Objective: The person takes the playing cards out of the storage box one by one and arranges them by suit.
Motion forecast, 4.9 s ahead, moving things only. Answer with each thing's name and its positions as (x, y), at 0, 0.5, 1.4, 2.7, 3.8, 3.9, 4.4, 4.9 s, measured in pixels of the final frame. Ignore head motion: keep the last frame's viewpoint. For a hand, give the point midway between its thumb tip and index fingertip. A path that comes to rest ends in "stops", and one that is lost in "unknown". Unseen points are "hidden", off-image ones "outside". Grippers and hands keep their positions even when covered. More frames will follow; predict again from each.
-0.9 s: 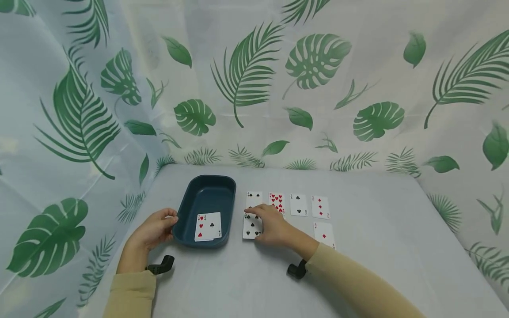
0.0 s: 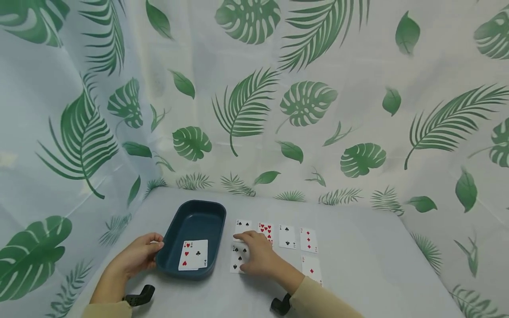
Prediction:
ace of clubs card: (198, 254) (198, 254) hidden (192, 255) (191, 252) (191, 251) (201, 241) (218, 240)
right hand: (246, 250) (225, 244) (195, 248) (198, 251) (193, 247) (193, 246) (204, 240) (221, 239)

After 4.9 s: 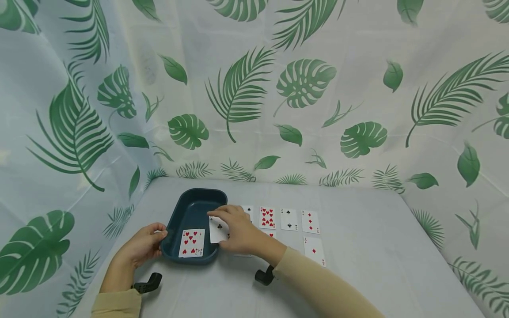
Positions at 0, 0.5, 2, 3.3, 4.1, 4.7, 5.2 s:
ace of clubs card: (220, 228) (242, 230) (289, 241) (290, 245) stops
right hand: (223, 227) (245, 228) (292, 238) (292, 234) (248, 233) (210, 232) (195, 235)

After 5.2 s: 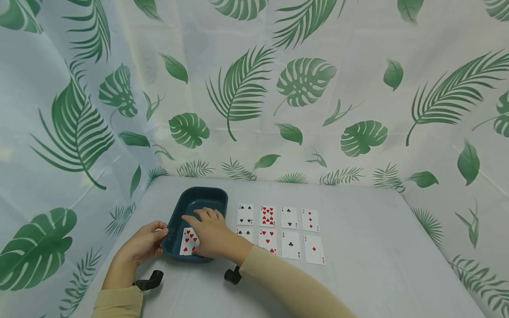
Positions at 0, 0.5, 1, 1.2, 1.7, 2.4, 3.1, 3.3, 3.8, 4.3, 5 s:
seven of hearts card: (191, 242) (188, 243) (187, 244) (186, 244) (187, 236) (190, 232) (209, 233) (218, 236) (241, 246) (261, 260) (267, 270)
right hand: (196, 233) (194, 240) (195, 239) (195, 238) (193, 233) (196, 230) (216, 232) (224, 236) (248, 246) (267, 259) (273, 270)

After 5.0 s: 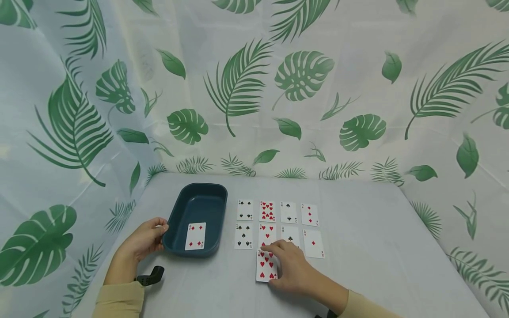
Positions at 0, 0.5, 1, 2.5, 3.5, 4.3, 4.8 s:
right hand: (273, 264) (271, 258) (254, 250) (196, 233) stops

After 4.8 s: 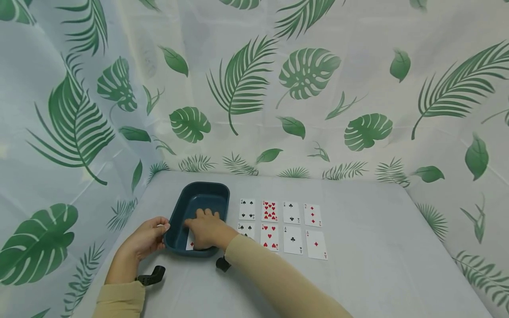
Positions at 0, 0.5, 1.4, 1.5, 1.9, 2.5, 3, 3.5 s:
four of diamonds card: (191, 239) (190, 236) (194, 229) (196, 228) (212, 228) (243, 239) (276, 255) (302, 263)
right hand: (197, 235) (196, 233) (199, 227) (201, 226) (216, 227) (246, 237) (280, 253) (303, 257)

